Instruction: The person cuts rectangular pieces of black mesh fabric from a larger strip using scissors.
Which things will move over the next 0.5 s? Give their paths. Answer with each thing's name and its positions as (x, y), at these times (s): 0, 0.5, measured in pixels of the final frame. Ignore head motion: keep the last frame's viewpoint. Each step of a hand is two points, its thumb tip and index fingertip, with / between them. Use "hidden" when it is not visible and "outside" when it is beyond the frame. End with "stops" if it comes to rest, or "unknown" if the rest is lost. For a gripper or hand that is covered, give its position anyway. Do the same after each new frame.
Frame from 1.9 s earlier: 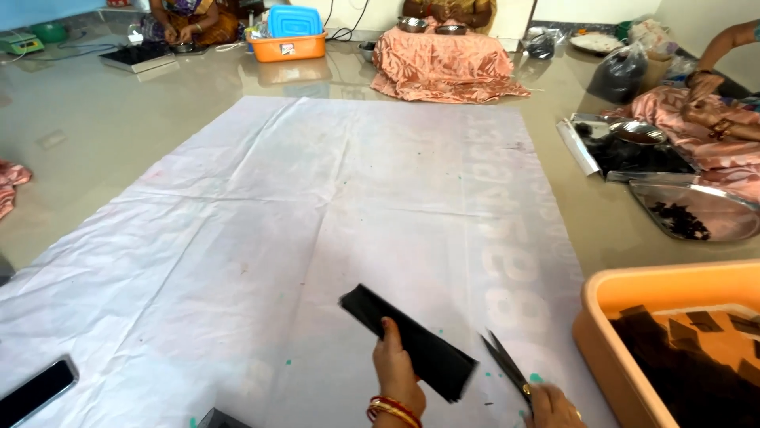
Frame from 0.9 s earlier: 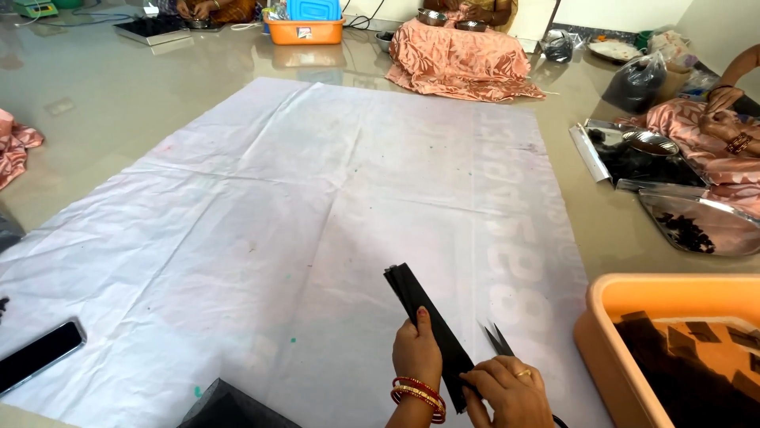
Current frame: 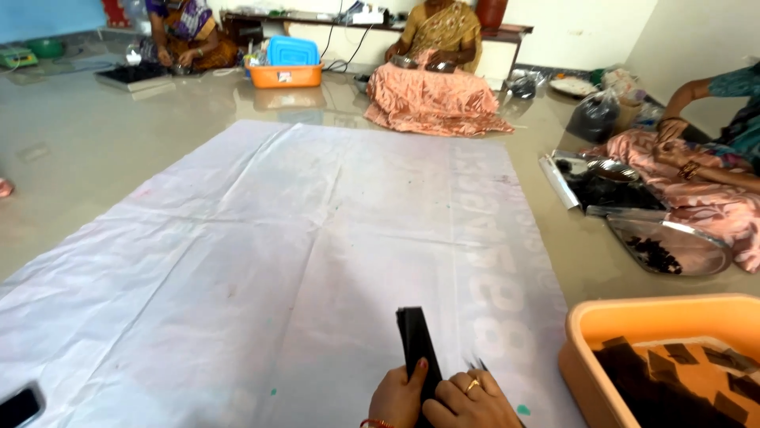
folded black mesh strip: (420, 363) (423, 379)
left hand: (425, 358)/(422, 386) (425, 378)/(413, 403)
right hand: (434, 418)/(438, 417) outside

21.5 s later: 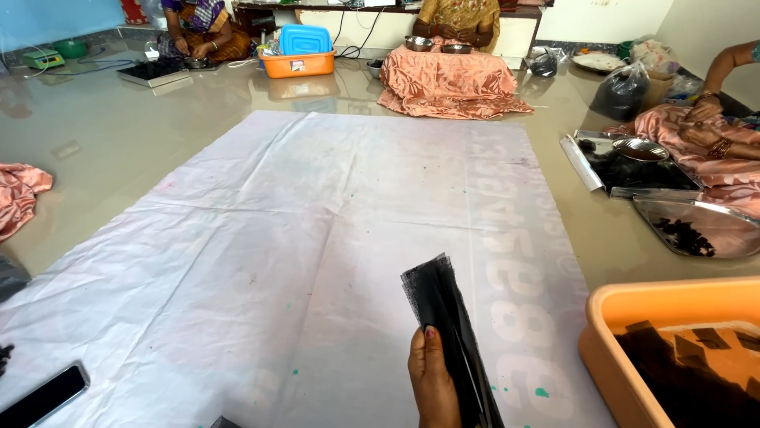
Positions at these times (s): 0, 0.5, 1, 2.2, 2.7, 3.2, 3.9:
folded black mesh strip: (454, 338) (461, 336) (464, 345) (472, 391) (459, 395) (450, 385) (444, 382)
left hand: (429, 329)/(451, 335) (445, 332)/(468, 329) (444, 332)/(464, 331) (479, 369)/(492, 368) (448, 346)/(461, 343) (432, 339)/(447, 334) (426, 335)/(444, 334)

